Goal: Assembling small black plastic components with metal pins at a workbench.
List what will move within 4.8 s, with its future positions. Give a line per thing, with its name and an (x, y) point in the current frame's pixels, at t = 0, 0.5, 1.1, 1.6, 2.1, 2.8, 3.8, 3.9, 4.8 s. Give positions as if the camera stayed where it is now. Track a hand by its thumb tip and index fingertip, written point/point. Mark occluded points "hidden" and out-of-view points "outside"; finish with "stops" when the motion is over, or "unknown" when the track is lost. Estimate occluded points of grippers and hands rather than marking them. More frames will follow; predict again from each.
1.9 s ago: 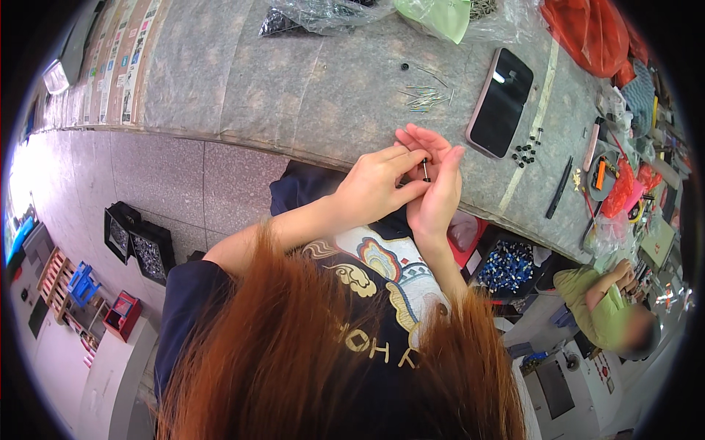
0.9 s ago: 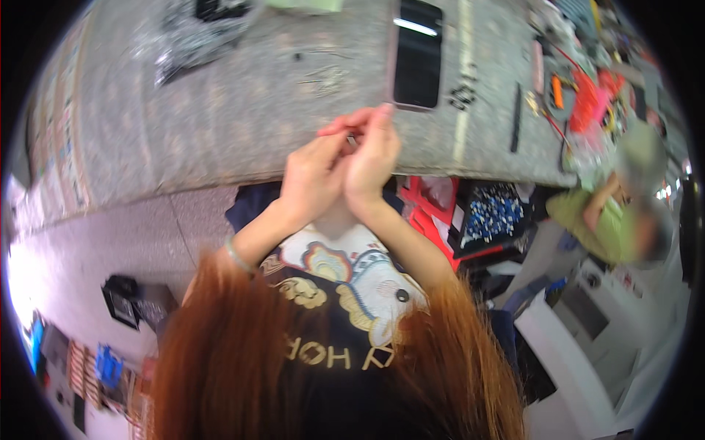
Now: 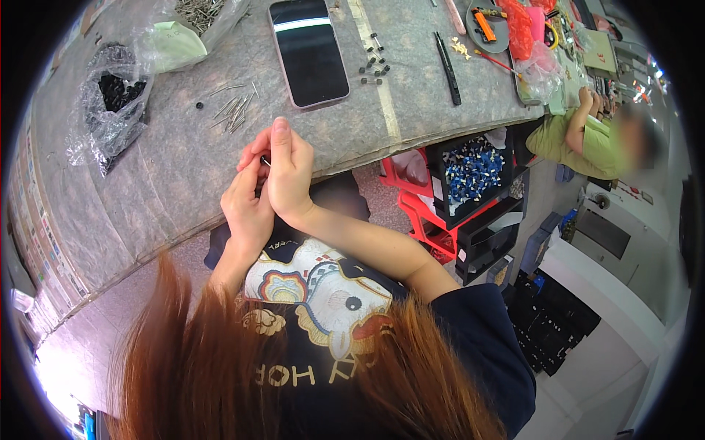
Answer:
metal pin with two black wheels: (266, 161) (261, 164) (273, 173) (276, 176) (281, 178) (277, 181) (269, 183) (276, 177) (271, 188)
left hand: (268, 176)/(260, 151) (273, 178)/(253, 152) (264, 188)/(258, 161) (261, 193)/(259, 172) (262, 195)/(260, 174) (251, 189)/(267, 188) (242, 183)/(265, 200) (239, 183)/(259, 188) (247, 202)/(257, 180)
right hand: (285, 120)/(258, 152) (287, 157)/(280, 143) (287, 181)/(280, 162) (291, 180)/(281, 158) (295, 187)/(286, 162) (291, 183)/(284, 161) (289, 181)/(273, 165) (290, 180)/(276, 163) (295, 173)/(278, 190)

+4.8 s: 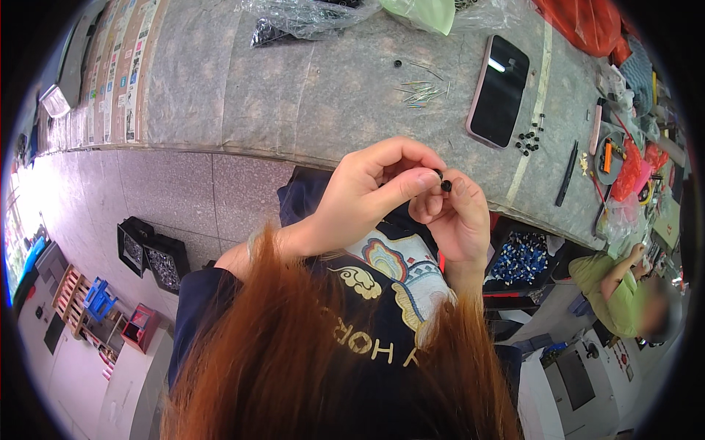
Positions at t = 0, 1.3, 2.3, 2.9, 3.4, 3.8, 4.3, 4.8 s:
small black plastic wheel: (398, 64) hidden (411, 114) (410, 119) (409, 121) (407, 120) (402, 124) hidden
thin metal pin: hidden (420, 65) (420, 115) (418, 122) (417, 122) (416, 122) (408, 126) (353, 98)
left hand: (428, 177)/(440, 167) (394, 66)/(394, 56) (407, 126)/(412, 108) (406, 129)/(409, 115) (405, 131)/(408, 115) (406, 129)/(409, 114) (398, 131)/(403, 118) (338, 100)/(349, 96)
right hand: (464, 183)/(439, 184) (442, 82)/(447, 77) (432, 124)/(433, 116) (431, 129)/(431, 120) (429, 129)/(427, 118) (429, 129)/(428, 118) (422, 129)/(419, 120) (373, 63)/(375, 38)

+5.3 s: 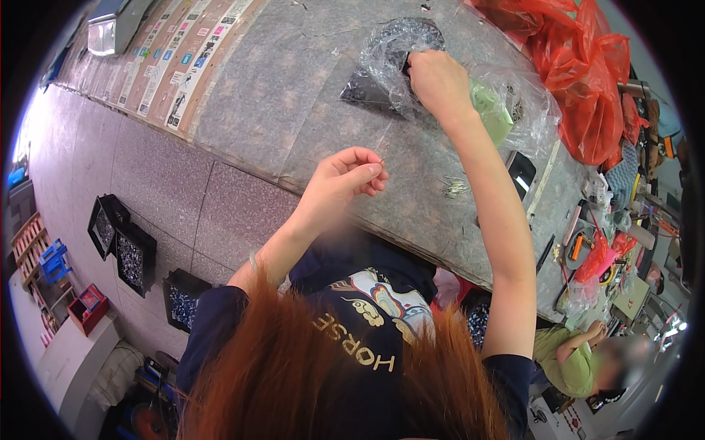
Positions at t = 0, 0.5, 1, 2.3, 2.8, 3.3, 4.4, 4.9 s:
thin metal pin: (384, 163) (398, 157) (450, 197) (443, 212) (444, 221) (442, 224) hidden hidden
small black plastic wheel: hidden (456, 124) (458, 198) (451, 213) (449, 225) hidden (422, 238) hidden
left hand: (375, 165)/(379, 163) (388, 163)/(394, 160) (438, 201)/(439, 193) (439, 217)/(439, 210) (438, 211)/(435, 222) (436, 222)/(435, 220) (429, 247)/(425, 242) (424, 254)/(425, 253)
right hand: (419, 68)/(418, 68) (464, 123)/(456, 112) (465, 204)/(458, 189) (450, 218)/(449, 208) (446, 227)/(454, 221) (445, 221)/(444, 225) (425, 255)/(436, 232) (418, 254)/(419, 231)

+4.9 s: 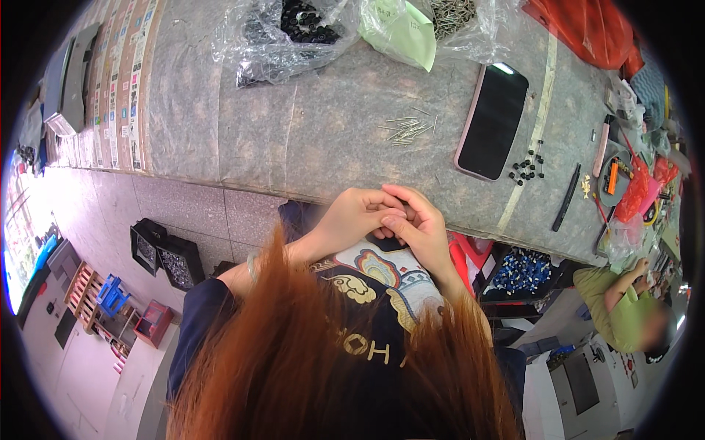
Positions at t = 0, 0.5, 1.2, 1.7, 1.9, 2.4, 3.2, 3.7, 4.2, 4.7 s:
small black plastic wheel: hidden hidden hidden hidden hidden hidden (468, 199) (480, 201) (442, 215) (428, 231)
thin metal pin: hidden hidden hidden hidden hidden hidden (460, 196) (473, 196) (434, 210) (417, 226)
small black plastic wheel: hidden hidden (390, 202) (308, 182) (259, 160) (292, 168) (453, 192) (466, 192) (425, 205) (406, 223)
left hand: (395, 216)/(401, 214) (392, 216)/(396, 220) (389, 223)/(395, 223) (309, 212)/(318, 203) (266, 191)/(274, 175) (284, 186)/(288, 173) (352, 233)/(354, 225) (286, 199)/(283, 196) (299, 225)/(301, 213) (393, 234)/(404, 210)
right hand: (386, 219)/(386, 191) (382, 222)/(380, 194) (396, 216)/(396, 189) (392, 217)/(406, 194) (338, 259)/(334, 242) (422, 214)/(424, 215) (471, 206)/(460, 191) (483, 207)/(473, 192) (443, 224)/(438, 202) (429, 239)/(423, 219)

